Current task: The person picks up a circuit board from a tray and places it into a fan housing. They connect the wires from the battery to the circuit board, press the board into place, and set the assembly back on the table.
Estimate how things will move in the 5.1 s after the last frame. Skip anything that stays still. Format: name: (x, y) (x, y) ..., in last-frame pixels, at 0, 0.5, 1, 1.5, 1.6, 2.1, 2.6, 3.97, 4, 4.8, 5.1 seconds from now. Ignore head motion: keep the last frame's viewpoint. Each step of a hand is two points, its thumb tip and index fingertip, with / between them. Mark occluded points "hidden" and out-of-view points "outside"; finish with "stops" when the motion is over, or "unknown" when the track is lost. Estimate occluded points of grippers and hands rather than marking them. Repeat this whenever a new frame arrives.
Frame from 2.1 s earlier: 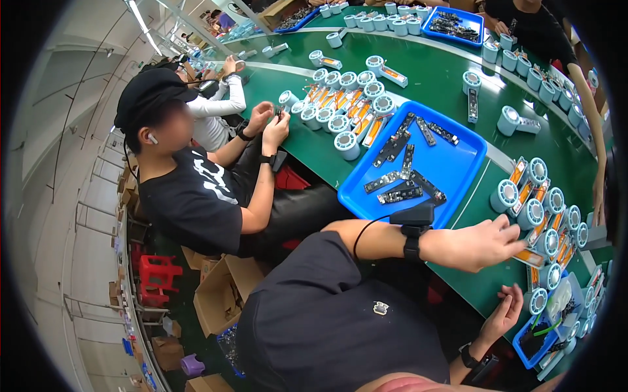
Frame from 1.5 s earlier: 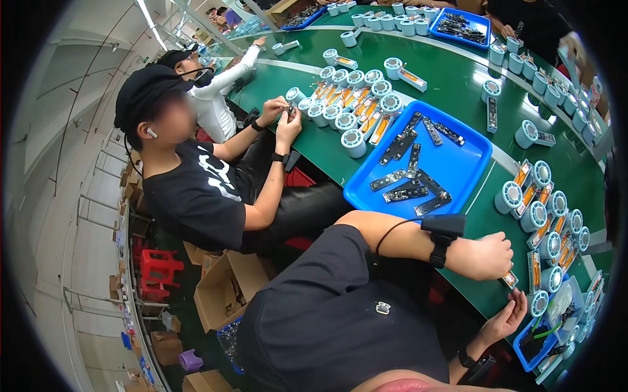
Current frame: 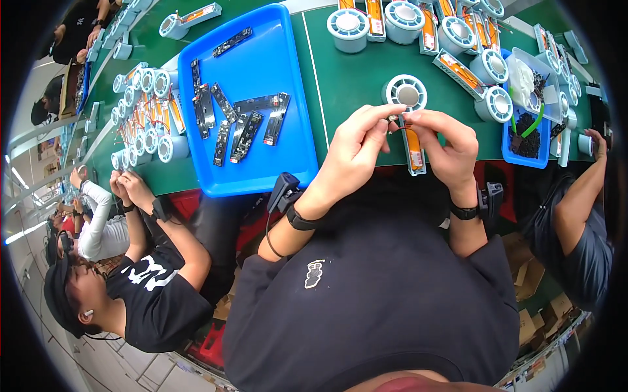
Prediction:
black circuit board: (392, 122) (387, 123) (387, 118) (387, 121) (388, 123) (377, 121) (371, 125) (394, 125) stops
left hand: (387, 126)/(400, 110) (385, 131)/(395, 108) (386, 128)/(390, 104) (382, 127)/(386, 110) (384, 130)/(388, 117) (380, 124)/(384, 111) (386, 132)/(386, 106) (389, 138)/(398, 110) (390, 138)/(399, 110) (393, 138)/(397, 112) (394, 133)/(395, 114)
right hand: (412, 127)/(410, 116) (398, 129)/(400, 113) (396, 118)/(398, 114) (394, 118)/(398, 117) (391, 121)/(400, 118) (407, 124)/(419, 116) (417, 126)/(421, 128) (408, 119)/(407, 115) (408, 120)/(407, 116) (406, 122)/(404, 121) (404, 127)/(398, 120)

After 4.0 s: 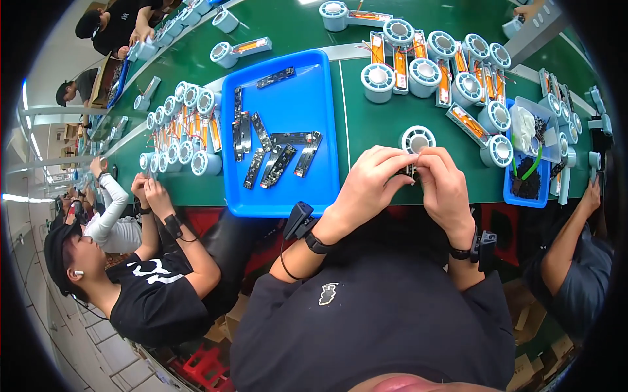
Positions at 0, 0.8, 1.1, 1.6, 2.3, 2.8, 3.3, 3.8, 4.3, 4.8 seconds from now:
black circuit board: (408, 170) (403, 171) (405, 169) (394, 175) (395, 170) (395, 170) (395, 170) (395, 170) (395, 170) (400, 170)
light blue fan housing with orange battery: (351, 17) (351, 17) (351, 17) (351, 17) outside (353, 69) (350, 60) stops
light blue fan housing with orange battery: (238, 51) (238, 51) (238, 51) (238, 51) (238, 51) (238, 51) outside (543, 84) (539, 92) (523, 86)
left hand: (404, 180)/(413, 156) (406, 181)/(411, 157) (407, 176)/(409, 159) (406, 173)/(413, 154) outside (342, 58)/(374, 44) (342, 7)/outside (528, 86)/(516, 72) (521, 90)/(515, 76) (426, 192)/(431, 162)
right hand: (420, 165)/(419, 161) (418, 167)/(416, 166) (416, 171)/(411, 165) (437, 170)/(436, 168) (441, 160)/(438, 169) (438, 162)/(439, 170) (434, 165)/(435, 172) (438, 166)/(440, 173) stops

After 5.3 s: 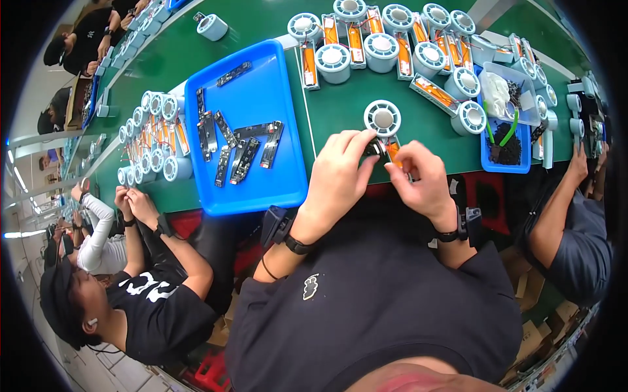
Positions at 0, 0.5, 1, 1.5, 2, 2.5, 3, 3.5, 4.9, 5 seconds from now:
light blue fan housing with orange battery: (388, 135) (388, 135) (388, 135) (388, 135) (388, 135) (388, 135) (388, 135) (388, 135) (405, 155) (406, 150)
black circuit board: (373, 149) (347, 137) (360, 157) (369, 152) (374, 153) (373, 151) (375, 153) (382, 146) (432, 137) (433, 139)
left hand: (369, 159)/(364, 134) (341, 145)/(345, 130) (367, 161)/(369, 146) (374, 161)/(378, 143) (377, 164)/(380, 146) (378, 162)/(380, 145) (378, 163)/(380, 144) (385, 159)/(388, 145) (417, 142)/(419, 127) (412, 139)/(414, 128)
right hand: (391, 166)/(393, 148) (387, 168)/(385, 155) (381, 149)/(384, 140) (385, 150)/(388, 149) (386, 148)/(389, 147) (384, 149)/(390, 148) (386, 146)/(392, 146) (391, 144)/(393, 142) (424, 153)/(428, 152) (430, 149)/(430, 143)

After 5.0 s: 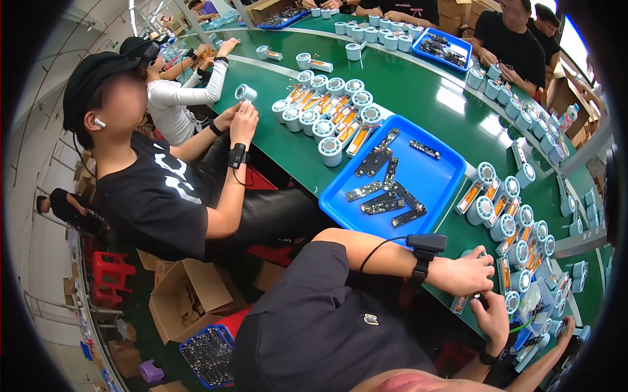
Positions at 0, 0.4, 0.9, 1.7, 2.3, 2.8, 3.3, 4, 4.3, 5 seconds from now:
light blue fan housing with orange battery: (465, 291) (475, 284) (469, 275) (465, 280) (460, 278) (491, 114) (523, 160) stops
black circuit board: (480, 298) (490, 288) (469, 295) (462, 294) (457, 295) (499, 118) (533, 166) stops
left hand: (474, 288)/(481, 282) (477, 291)/(478, 288) (467, 283)/(472, 277) (462, 279)/(465, 275) (460, 276)/(464, 274) (484, 120)/(483, 118) (550, 174)/(593, 158) outside outside outside
right hand: (476, 302)/(479, 299) (487, 290)/(491, 284) (473, 294)/(479, 282) (467, 291)/(478, 283) (465, 295)/(469, 282) (488, 292)/(474, 288) (476, 294)/(467, 293) stops

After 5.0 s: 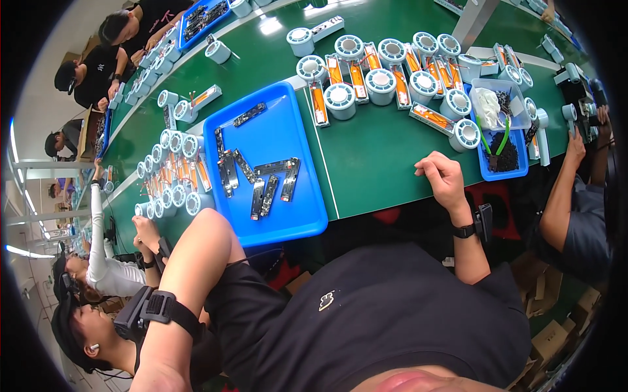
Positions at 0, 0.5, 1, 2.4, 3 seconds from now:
light blue fan housing with orange battery: (195, 105) (195, 105) (287, 50) (398, 164) (398, 164)
black circuit board: hidden hidden hidden (298, 147) (295, 63)
right hand: (426, 162)/(419, 168) (428, 161)/(421, 167) (430, 163)/(424, 167) (407, 183)/(403, 177) (414, 171)/(412, 168)

